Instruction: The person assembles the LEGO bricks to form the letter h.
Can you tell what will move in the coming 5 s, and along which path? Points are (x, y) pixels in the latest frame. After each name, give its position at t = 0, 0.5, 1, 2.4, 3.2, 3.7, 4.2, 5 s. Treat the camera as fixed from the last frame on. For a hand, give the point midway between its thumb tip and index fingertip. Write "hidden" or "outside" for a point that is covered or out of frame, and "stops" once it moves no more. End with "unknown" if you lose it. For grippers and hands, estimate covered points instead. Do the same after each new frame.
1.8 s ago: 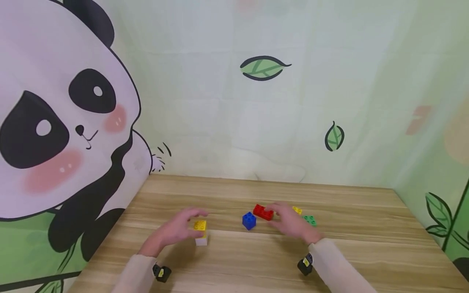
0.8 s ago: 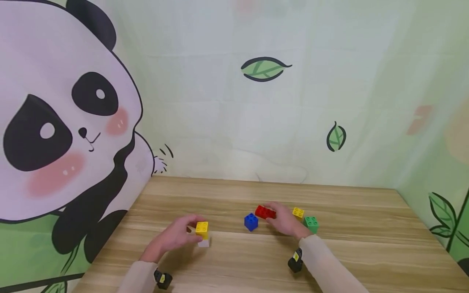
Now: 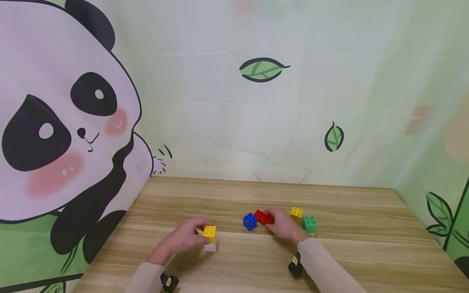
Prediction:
yellow and white brick stack: (210, 238) (224, 241) (240, 242) (251, 241) (254, 242) (254, 244) stops
long red brick: (264, 217) (267, 217) (272, 218) (267, 227) (264, 227) (260, 229) stops
left hand: (212, 227) (226, 230) (240, 233) (248, 230) (250, 230) (250, 231) (251, 228) (250, 224)
right hand: (260, 213) (264, 211) (268, 211) (262, 220) (259, 220) (255, 221) stops

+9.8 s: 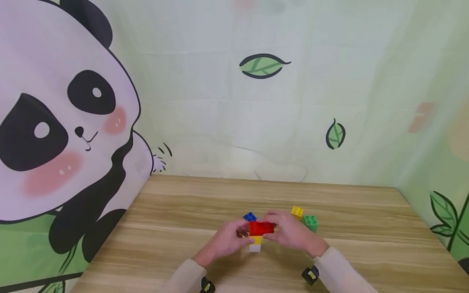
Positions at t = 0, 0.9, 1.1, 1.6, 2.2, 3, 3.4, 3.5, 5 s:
right hand: (255, 224) (255, 224) (254, 224) (255, 224) (254, 224) (260, 219) (276, 215) (279, 215) (296, 221)

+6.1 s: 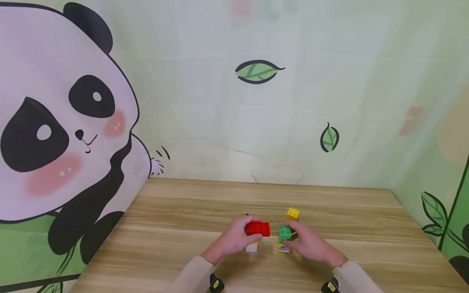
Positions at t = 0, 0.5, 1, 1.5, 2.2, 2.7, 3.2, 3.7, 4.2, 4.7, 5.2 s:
green and printed yellow brick stack: (284, 238) (279, 238) (275, 240) (271, 241) (271, 241) (271, 241) (271, 241) (271, 240) (271, 241) (270, 243) (265, 246)
left hand: (257, 222) (258, 222) (259, 222) (260, 222) (262, 222) (263, 223) (263, 223) (263, 224) (260, 223) (254, 227) (250, 230)
right hand: (274, 228) (270, 228) (267, 228) (264, 228) (263, 232) (263, 232) (264, 232) (264, 232) (265, 233) (273, 227) (282, 215)

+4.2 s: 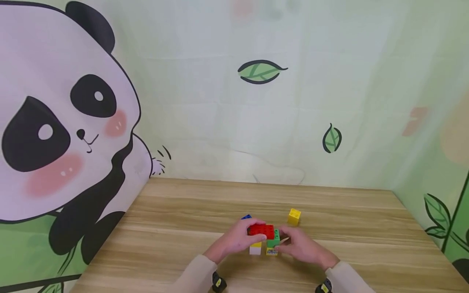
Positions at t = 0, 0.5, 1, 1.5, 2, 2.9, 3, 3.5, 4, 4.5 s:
yellow and white brick stack: (256, 248) (255, 249) (250, 252) (246, 255) (242, 256) (236, 256) (235, 256) (233, 256) stops
long red brick: (262, 231) (261, 233) (257, 235) (252, 238) (248, 239) (242, 240) (241, 240) (240, 239) stops
green and printed yellow brick stack: (273, 243) (272, 244) (268, 248) (265, 249) (260, 251) (254, 252) (253, 252) (251, 252) stops
yellow square brick: (294, 216) (294, 216) (294, 216) (294, 217) (294, 217) (295, 218) (294, 218) (283, 222) (267, 227) (255, 226)
left hand: (262, 224) (256, 228) (251, 231) (248, 232) (244, 233) (238, 235) (237, 235) (235, 234) (232, 234) (231, 236)
right hand: (267, 234) (275, 228) (284, 216) (288, 209) (290, 209) (289, 211) (289, 211) (277, 215) (262, 220) (252, 219)

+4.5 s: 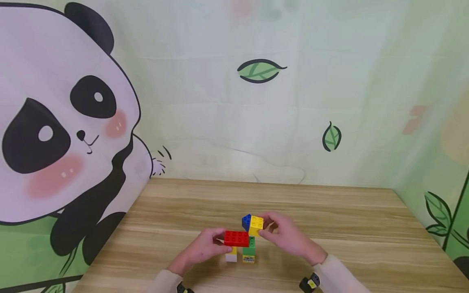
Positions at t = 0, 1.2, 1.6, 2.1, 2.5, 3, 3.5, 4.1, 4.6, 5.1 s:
yellow square brick: (256, 225) (233, 228) (233, 229) (230, 228) stops
right hand: (252, 219) (232, 221) (231, 222) (228, 220) stops

